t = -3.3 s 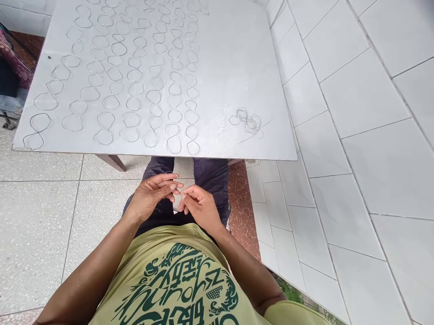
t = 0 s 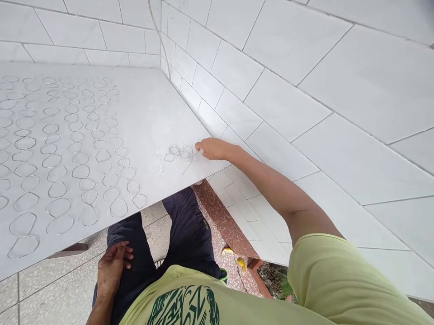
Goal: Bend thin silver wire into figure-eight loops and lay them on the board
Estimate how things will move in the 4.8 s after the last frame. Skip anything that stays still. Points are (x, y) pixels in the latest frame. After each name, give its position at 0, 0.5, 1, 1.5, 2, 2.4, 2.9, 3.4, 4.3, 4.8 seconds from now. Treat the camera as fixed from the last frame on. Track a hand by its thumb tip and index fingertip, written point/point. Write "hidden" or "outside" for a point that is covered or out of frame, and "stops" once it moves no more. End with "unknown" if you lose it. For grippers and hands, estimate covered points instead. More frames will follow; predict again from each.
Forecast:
tangled bunch of silver wire loops: (182, 153) (183, 154) (185, 148) (188, 135) (186, 139) stops
right hand: (206, 154)/(199, 153) (196, 162)/(198, 160) (200, 140)/(205, 146) (206, 123)/(210, 126) (206, 148)/(210, 145) (192, 134)/(191, 134) (195, 140)/(195, 137) (194, 136)/(197, 132) (198, 132)/(202, 131) (199, 135)/(203, 136)

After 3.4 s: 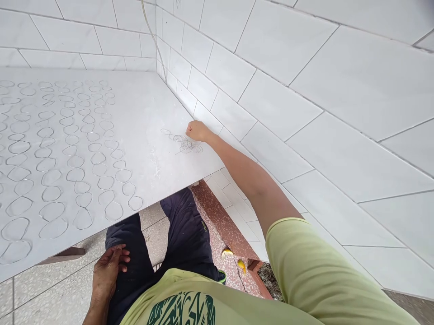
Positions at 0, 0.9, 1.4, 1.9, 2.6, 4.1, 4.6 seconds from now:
left hand: (124, 246)/(125, 246) (123, 247)/(124, 246) (125, 247)/(126, 247) (126, 246)/(126, 245) (125, 246)/(125, 246) (194, 161)/(192, 147) (191, 162)/(190, 148)

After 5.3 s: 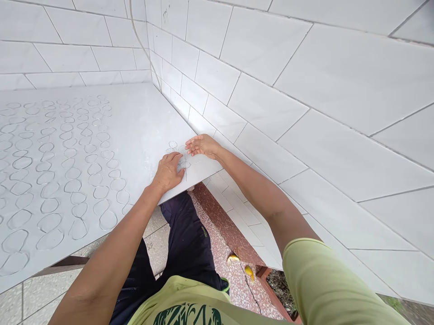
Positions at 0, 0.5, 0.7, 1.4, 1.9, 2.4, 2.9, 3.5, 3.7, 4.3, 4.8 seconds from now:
tangled bunch of silver wire loops: (181, 154) (181, 157) (180, 157) (180, 158) (181, 156) (181, 155) (180, 157) (181, 158) (180, 156) (165, 160) (165, 160)
figure-eight silver wire loop: hidden hidden hidden hidden hidden hidden hidden hidden hidden (157, 154) (129, 177)
left hand: (184, 169)/(185, 156) (184, 170)/(185, 160) (184, 170)/(186, 163) (181, 169)/(185, 164) (182, 171)/(188, 164) (181, 170)/(186, 165) (181, 169)/(179, 157) (182, 169)/(179, 158) (182, 169)/(180, 158) (141, 160)/(136, 155) (114, 184)/(122, 183)
right hand: (190, 142)/(188, 146) (188, 153)/(192, 152) (188, 155)/(192, 155) (185, 154)/(188, 154) (181, 151)/(184, 152) (184, 143)/(187, 148) (179, 145)/(182, 148) (179, 146)/(181, 148) (181, 142)/(183, 144) (160, 149)/(169, 161) (139, 160)/(150, 177)

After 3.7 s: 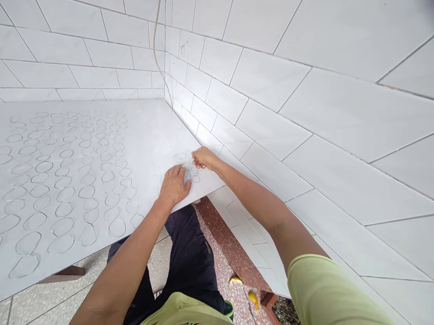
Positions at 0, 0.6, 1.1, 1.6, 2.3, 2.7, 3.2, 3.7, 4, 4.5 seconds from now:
tangled bunch of silver wire loops: (189, 168) (178, 171) (178, 171) (178, 171) (178, 171) (178, 171) (178, 171) (178, 171) (178, 171) (184, 170)
figure-eight silver wire loop: hidden (172, 166) (145, 186) (137, 182) (131, 160) (131, 144) (130, 140) (128, 135) stops
left hand: (191, 180)/(189, 170) (157, 170)/(152, 165) (132, 191)/(139, 191) (125, 194)/(130, 197) (132, 232)/(121, 216) unknown
right hand: (191, 155)/(193, 157) (174, 161)/(182, 173) (156, 170)/(163, 186) (140, 192)/(143, 200) (137, 170)/(143, 174) (131, 144)/(136, 142) (130, 140)/(133, 137) (138, 135)/(141, 138) (163, 140)/(163, 142) (180, 161)/(186, 158)

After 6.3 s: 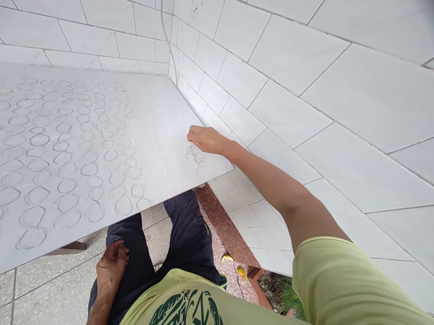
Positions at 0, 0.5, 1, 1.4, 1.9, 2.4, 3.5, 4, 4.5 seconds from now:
tangled bunch of silver wire loops: (196, 155) (206, 158) (208, 157) (207, 155) (206, 157) (203, 159) (191, 161) hidden hidden
left hand: (124, 246)/(125, 242) (151, 250)/(153, 243) (213, 186)/(208, 165) (216, 180)/(215, 163) (210, 181)/(207, 164) (210, 180)/(207, 163) (154, 241)/(159, 242) (150, 243)/(154, 244) (150, 242)/(154, 243)
right hand: (197, 141)/(193, 145) (209, 149)/(206, 151) (205, 144)/(204, 145) (207, 145)/(206, 145) (206, 152)/(206, 153) (206, 156)/(208, 156) (143, 127)/(148, 125) (137, 126)/(137, 121) (145, 119)/(147, 120)

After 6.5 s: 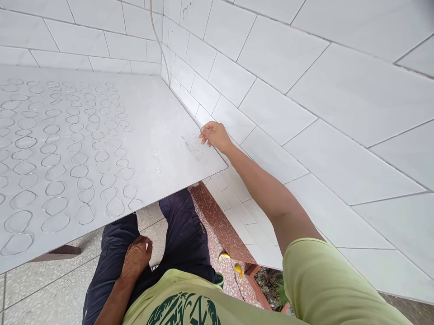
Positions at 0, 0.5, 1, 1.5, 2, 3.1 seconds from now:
left hand: (149, 242)/(151, 245) (161, 240)/(165, 240) (187, 160)/(181, 155) (184, 147)/(179, 146) (178, 148)/(181, 149) (180, 149)/(183, 150)
right hand: (201, 131)/(203, 134) (198, 129)/(200, 131) (197, 125)/(200, 128) (185, 127)/(189, 130) (183, 129)/(187, 130) (181, 142)/(187, 141)

